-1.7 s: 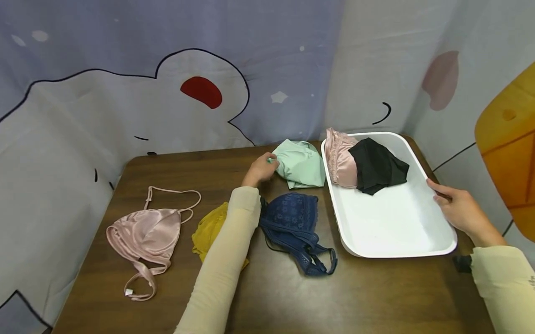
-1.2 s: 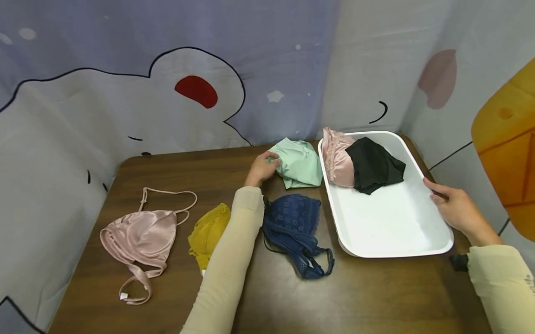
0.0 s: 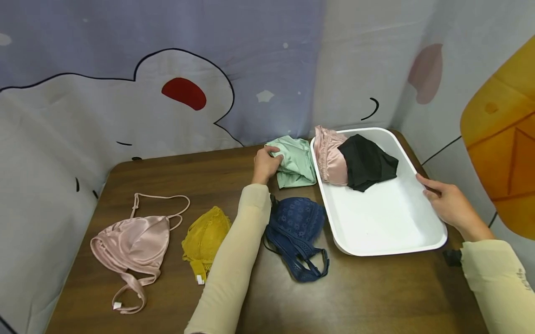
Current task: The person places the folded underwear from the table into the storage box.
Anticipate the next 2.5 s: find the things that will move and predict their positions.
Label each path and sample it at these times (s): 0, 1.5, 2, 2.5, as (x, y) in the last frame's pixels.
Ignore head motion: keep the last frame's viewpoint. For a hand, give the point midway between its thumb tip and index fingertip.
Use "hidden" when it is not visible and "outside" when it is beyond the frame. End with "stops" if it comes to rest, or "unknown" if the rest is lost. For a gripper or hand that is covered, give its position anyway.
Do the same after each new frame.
mint green underwear: (294, 161) (254, 132) (262, 132) (290, 126)
left hand: (278, 153) (231, 130) (235, 130) (260, 131)

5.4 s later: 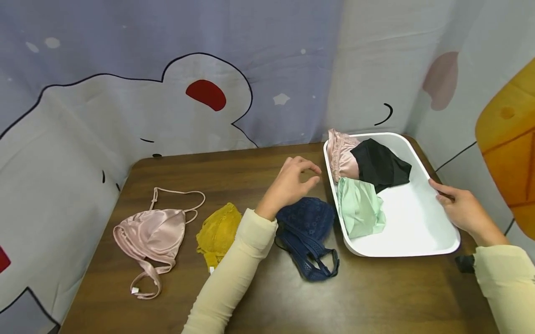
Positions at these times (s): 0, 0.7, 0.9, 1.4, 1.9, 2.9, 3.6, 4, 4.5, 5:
pink satin bra: (153, 236) (153, 236) (153, 236) (153, 236) (153, 236) (153, 236) (154, 235) (164, 230) (160, 227) (152, 224)
left hand: (316, 177) (273, 173) (254, 171) (217, 175) (191, 184) (127, 215) (137, 228) (143, 227) (135, 220) (131, 217)

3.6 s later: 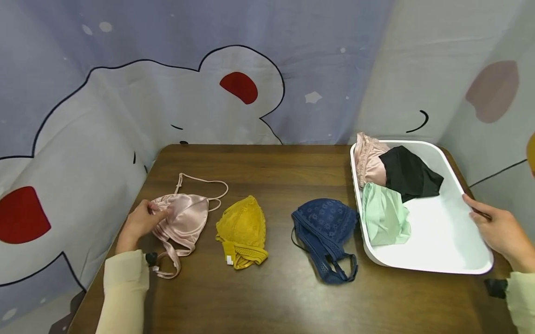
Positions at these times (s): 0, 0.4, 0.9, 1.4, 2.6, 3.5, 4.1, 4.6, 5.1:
pink satin bra: (182, 218) (191, 214) (189, 211) (183, 207) (203, 163) (227, 150) (255, 134) (286, 134) (322, 137)
left hand: (163, 210) (168, 210) (162, 203) (159, 200) (166, 159) (186, 142) (208, 133) (240, 133) (275, 133)

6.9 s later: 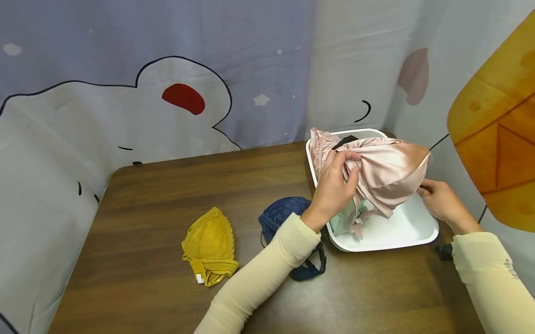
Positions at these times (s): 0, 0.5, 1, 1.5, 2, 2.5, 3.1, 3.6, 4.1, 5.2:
pink satin bra: (387, 170) (376, 197) (384, 211) stops
mustard yellow lace bra: (210, 243) (210, 243) (210, 243) (210, 243) (210, 243) (210, 243) (210, 243) (210, 243) (206, 243) (207, 226)
left hand: (353, 164) (352, 186) (363, 200) (356, 201) (322, 189) (281, 183) (212, 200) (189, 222) (193, 232) (195, 212)

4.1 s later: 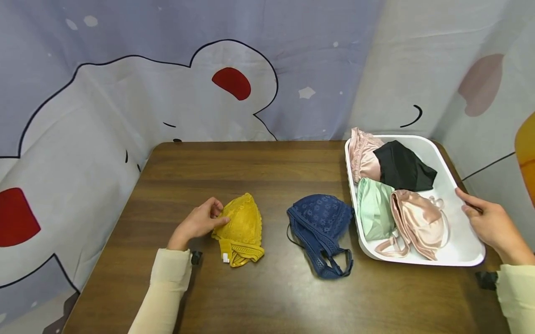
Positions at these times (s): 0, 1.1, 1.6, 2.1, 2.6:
mustard yellow lace bra: (239, 226) (243, 211) (242, 183) (267, 158) (310, 141)
left hand: (223, 214) (229, 196) (232, 178) (255, 155) (296, 139)

